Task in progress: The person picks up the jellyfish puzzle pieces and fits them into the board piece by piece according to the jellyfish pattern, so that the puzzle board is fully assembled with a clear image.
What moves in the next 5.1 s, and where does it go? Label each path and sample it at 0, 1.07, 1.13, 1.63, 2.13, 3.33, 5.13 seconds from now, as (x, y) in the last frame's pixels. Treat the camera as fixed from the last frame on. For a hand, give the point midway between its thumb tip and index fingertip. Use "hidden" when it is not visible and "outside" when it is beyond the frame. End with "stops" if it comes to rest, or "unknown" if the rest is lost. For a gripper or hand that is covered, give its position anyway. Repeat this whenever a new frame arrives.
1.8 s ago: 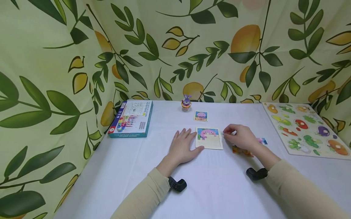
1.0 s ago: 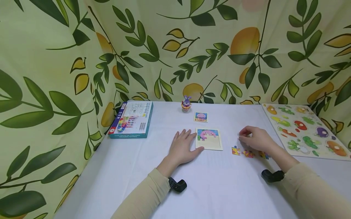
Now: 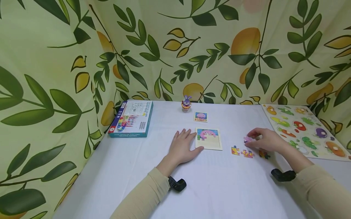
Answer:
pink jellyfish puzzle piece: (248, 140) (247, 139) (247, 139) (241, 136) (234, 134) (218, 135) (209, 137)
right hand: (250, 141) (250, 141) (249, 140) (244, 138) (236, 137) (221, 136) (212, 137)

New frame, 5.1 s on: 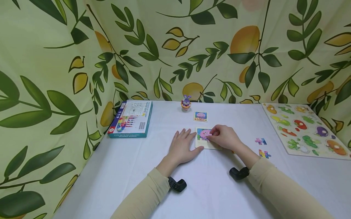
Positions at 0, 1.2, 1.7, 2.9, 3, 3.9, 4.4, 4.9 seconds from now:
right hand: (212, 137) (212, 137) (221, 137) (248, 139) (251, 139) (268, 143) stops

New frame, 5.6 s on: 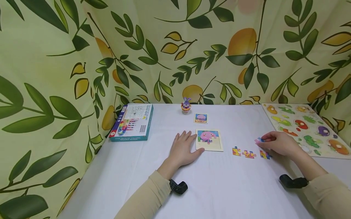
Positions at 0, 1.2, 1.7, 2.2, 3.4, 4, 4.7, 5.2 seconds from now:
pink and blue puzzle piece: (259, 141) (248, 138) (238, 137) (233, 136) (220, 137) (217, 139) stops
right hand: (265, 143) (251, 139) (242, 139) (235, 137) (223, 138) (220, 139) stops

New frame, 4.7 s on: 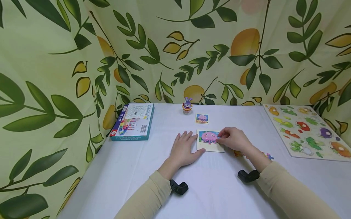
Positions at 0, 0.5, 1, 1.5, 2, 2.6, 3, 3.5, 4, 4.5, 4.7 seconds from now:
yellow and blue corner puzzle piece: (238, 154) (238, 154) (238, 154) (238, 154) (238, 154) (238, 154) (237, 152) (238, 153) (234, 153) (231, 150) (229, 148)
right hand: (220, 140) (220, 140) (220, 140) (218, 142) (218, 141) (237, 147) (240, 154) (239, 156) (235, 155) (233, 153) (230, 151)

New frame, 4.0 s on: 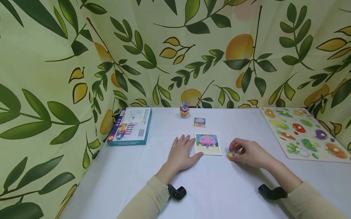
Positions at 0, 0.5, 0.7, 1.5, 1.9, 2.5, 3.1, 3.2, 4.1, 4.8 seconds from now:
yellow and blue corner puzzle piece: (231, 156) (228, 153) (226, 151) (210, 147) (208, 148) (204, 147) (201, 148) stops
right hand: (233, 157) (230, 156) (227, 153) (212, 145) (210, 145) (207, 145) (203, 146) stops

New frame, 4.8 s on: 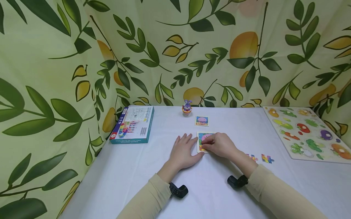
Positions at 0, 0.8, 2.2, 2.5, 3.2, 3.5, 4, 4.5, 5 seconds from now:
orange and pink puzzle piece: (253, 158) (253, 158) (253, 158) (249, 157) (245, 155) (243, 154) (236, 151) (229, 147) (226, 145)
right hand: (205, 146) (222, 146) (255, 153) (252, 157) (248, 158) (247, 157) (240, 153) (231, 150) (227, 148)

